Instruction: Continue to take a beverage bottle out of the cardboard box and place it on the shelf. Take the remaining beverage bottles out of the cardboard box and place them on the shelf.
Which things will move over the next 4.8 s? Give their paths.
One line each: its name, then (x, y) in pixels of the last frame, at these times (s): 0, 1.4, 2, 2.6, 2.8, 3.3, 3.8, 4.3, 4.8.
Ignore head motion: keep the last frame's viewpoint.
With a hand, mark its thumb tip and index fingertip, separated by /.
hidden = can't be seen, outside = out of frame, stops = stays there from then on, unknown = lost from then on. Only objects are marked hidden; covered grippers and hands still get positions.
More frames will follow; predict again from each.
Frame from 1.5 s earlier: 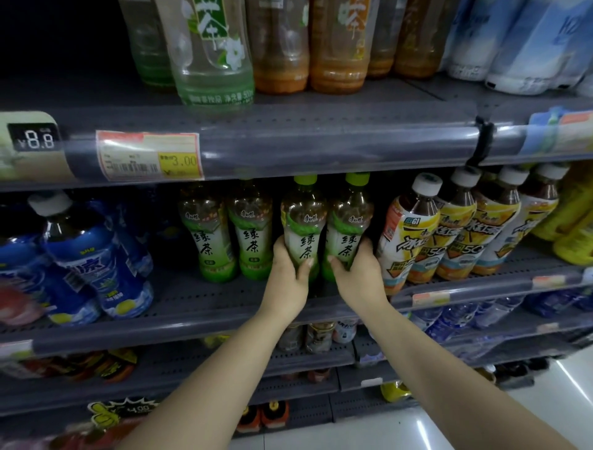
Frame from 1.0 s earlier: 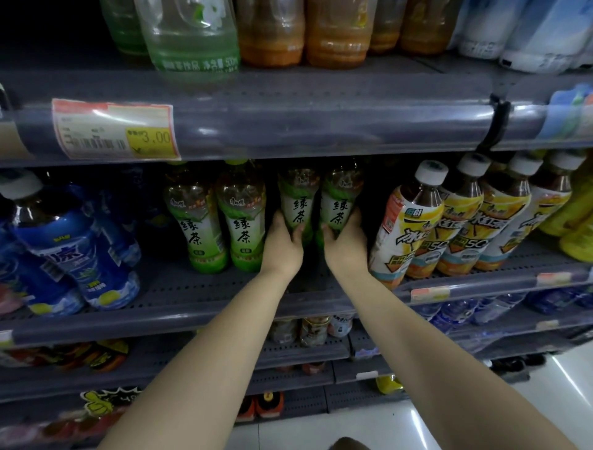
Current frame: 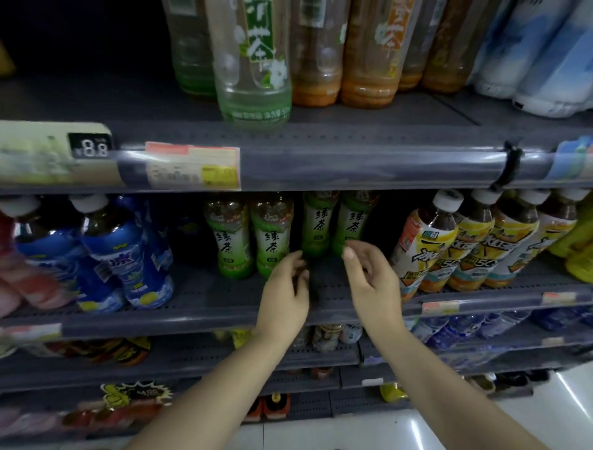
green tea bottle with green cap: hidden outside outside outside outside outside outside outside (63, 420)
left hand: (305, 271)/(303, 248) outside outside outside outside outside outside outside outside
right hand: (346, 252)/(344, 243) outside outside outside outside outside outside outside (99, 326)/(96, 317)

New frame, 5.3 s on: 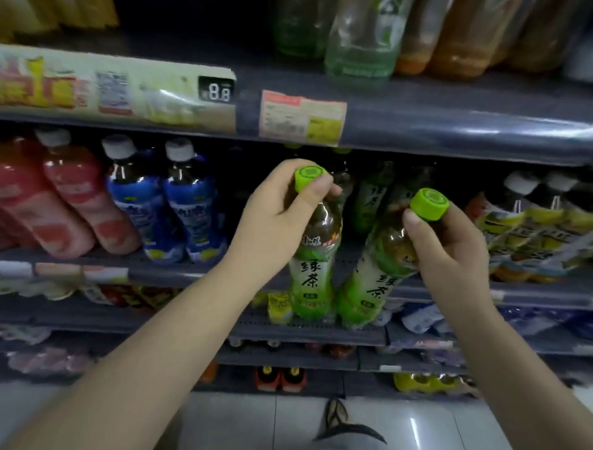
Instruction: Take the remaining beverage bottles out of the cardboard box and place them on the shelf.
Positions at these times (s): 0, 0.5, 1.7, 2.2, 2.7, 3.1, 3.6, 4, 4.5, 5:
green tea bottle with green cap: (314, 249) (404, 214) (401, 211) (398, 212) (398, 209) (410, 199) stops
green tea bottle with green cap: (385, 262) (438, 223) (425, 215) (423, 216) (432, 215) (440, 212) stops
green tea bottle with green cap: (289, 196) (289, 196) (289, 196) (289, 196) (289, 196) (289, 196) (289, 196) (286, 203) (280, 211) (282, 212)
green tea bottle with green cap: (341, 184) (341, 184) (341, 184) (341, 184) (341, 184) (341, 184) (341, 184) (326, 205) (328, 213) (337, 209)
left hand: (325, 175)/(333, 178) (412, 158)/(416, 145) (410, 168)/(390, 161) (402, 205)/(394, 171) (401, 206)/(386, 164) (395, 195)/(381, 156) (294, 185)/(263, 154) (300, 184)/(281, 157) (301, 205)/(281, 177) (386, 224)/(370, 178)
right hand: (406, 212)/(401, 218) (445, 189)/(446, 187) (432, 174)/(445, 165) (412, 198)/(434, 168) (421, 199)/(431, 172) (436, 178)/(456, 168) (320, 181)/(348, 152) (315, 180)/(337, 159) (314, 203)/(331, 170) (426, 196)/(447, 161)

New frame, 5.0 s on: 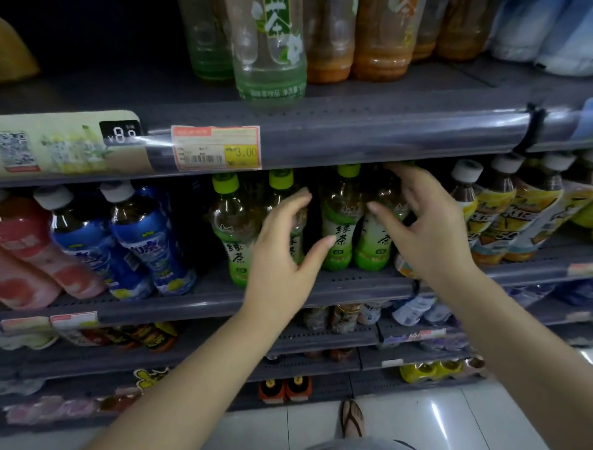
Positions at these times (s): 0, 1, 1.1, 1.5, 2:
green tea bottle with green cap: (341, 219) (351, 214) (352, 213) (353, 214) (357, 219)
green tea bottle with green cap: (381, 223) (388, 220) (390, 220) (390, 220) (395, 223)
left hand: (334, 236)/(312, 191) (352, 226)/(329, 177) (353, 229)/(328, 179) (359, 231)/(336, 173) (363, 225)/(336, 171)
right hand: (372, 201)/(389, 161) (373, 205)/(399, 167) (374, 209)/(402, 168) (373, 211)/(401, 171) (377, 211)/(409, 161)

